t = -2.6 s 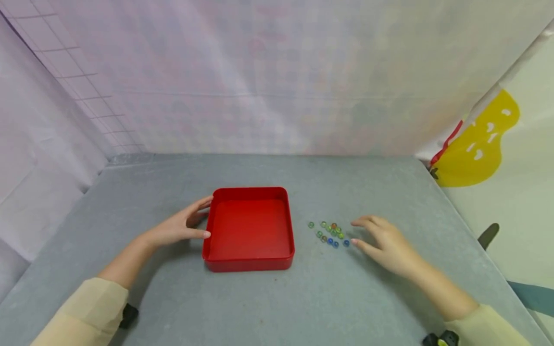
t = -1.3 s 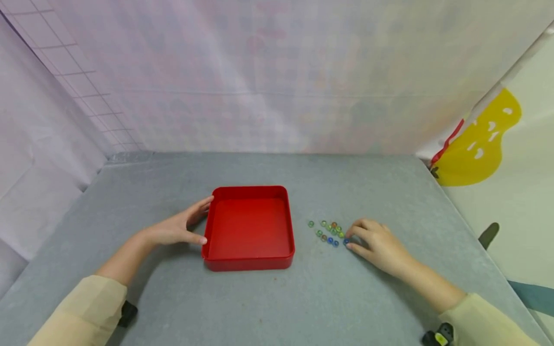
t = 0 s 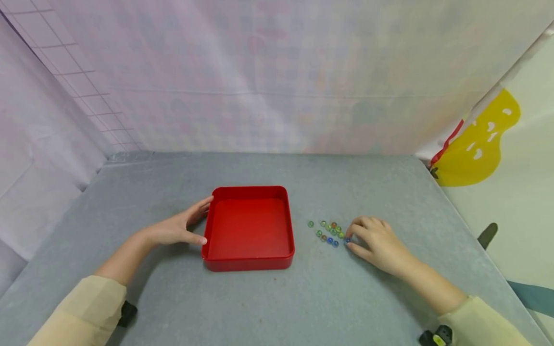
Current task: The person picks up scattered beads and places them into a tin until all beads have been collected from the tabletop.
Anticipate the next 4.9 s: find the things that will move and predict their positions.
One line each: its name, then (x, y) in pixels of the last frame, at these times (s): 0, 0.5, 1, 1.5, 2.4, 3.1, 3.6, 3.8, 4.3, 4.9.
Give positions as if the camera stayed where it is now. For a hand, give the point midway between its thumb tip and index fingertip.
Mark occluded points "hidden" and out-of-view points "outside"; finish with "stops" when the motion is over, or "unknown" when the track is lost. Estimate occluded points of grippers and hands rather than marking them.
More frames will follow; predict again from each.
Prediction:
blue glass bead: (348, 240) (347, 236) (341, 231) (335, 223) (315, 215) (294, 216) (282, 219) (279, 220) (274, 223) (268, 231)
right hand: (353, 240) (351, 237) (346, 232) (341, 225) (322, 217) (301, 218) (291, 220) (288, 221) (284, 224) (283, 224)

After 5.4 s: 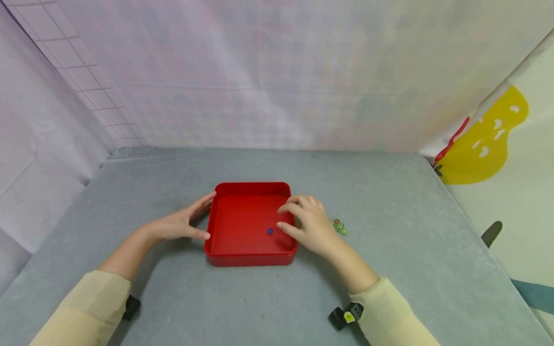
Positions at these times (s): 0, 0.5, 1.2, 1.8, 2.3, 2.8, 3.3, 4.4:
right hand: (287, 218) (302, 217) (330, 216) (346, 218) (355, 221) (356, 226) (353, 229) (350, 232)

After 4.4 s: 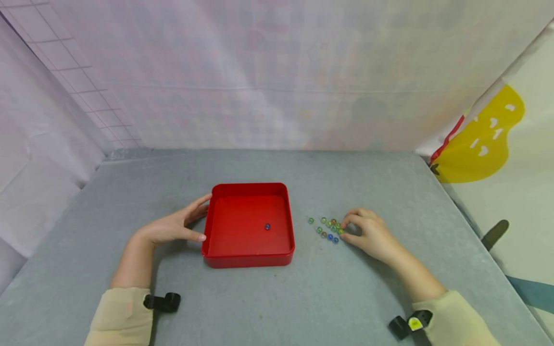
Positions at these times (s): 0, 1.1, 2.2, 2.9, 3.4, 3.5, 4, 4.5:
yellow-green glass bead: (341, 232) (342, 228) (342, 222) (335, 220) (329, 218) (327, 218) (319, 218) (311, 216)
right hand: (347, 232) (349, 229) (349, 222) (342, 220) (336, 218) (334, 218) (327, 217) (318, 215)

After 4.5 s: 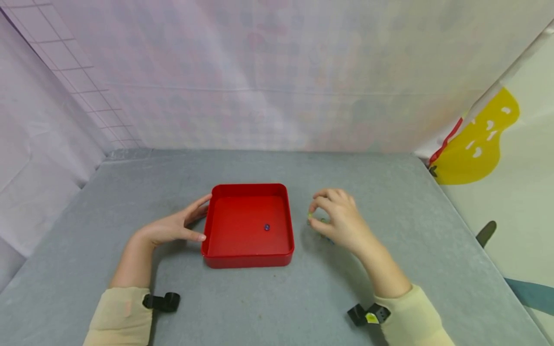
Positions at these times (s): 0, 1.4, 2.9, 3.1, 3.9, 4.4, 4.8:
yellow-green glass bead: (310, 216) (281, 226) (254, 227) stops
right hand: (317, 216) (291, 225) (283, 234) (283, 234) (290, 231) (299, 228) (308, 226)

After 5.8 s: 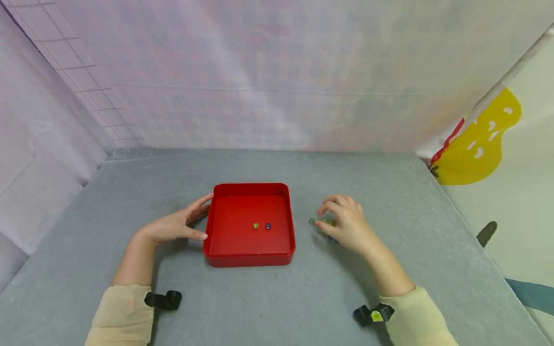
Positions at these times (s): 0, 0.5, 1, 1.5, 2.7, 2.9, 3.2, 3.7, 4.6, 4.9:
clear green glass bead: (319, 231) (319, 231) hidden hidden (319, 227) (318, 226) (317, 224) (317, 222) (314, 220) (311, 219)

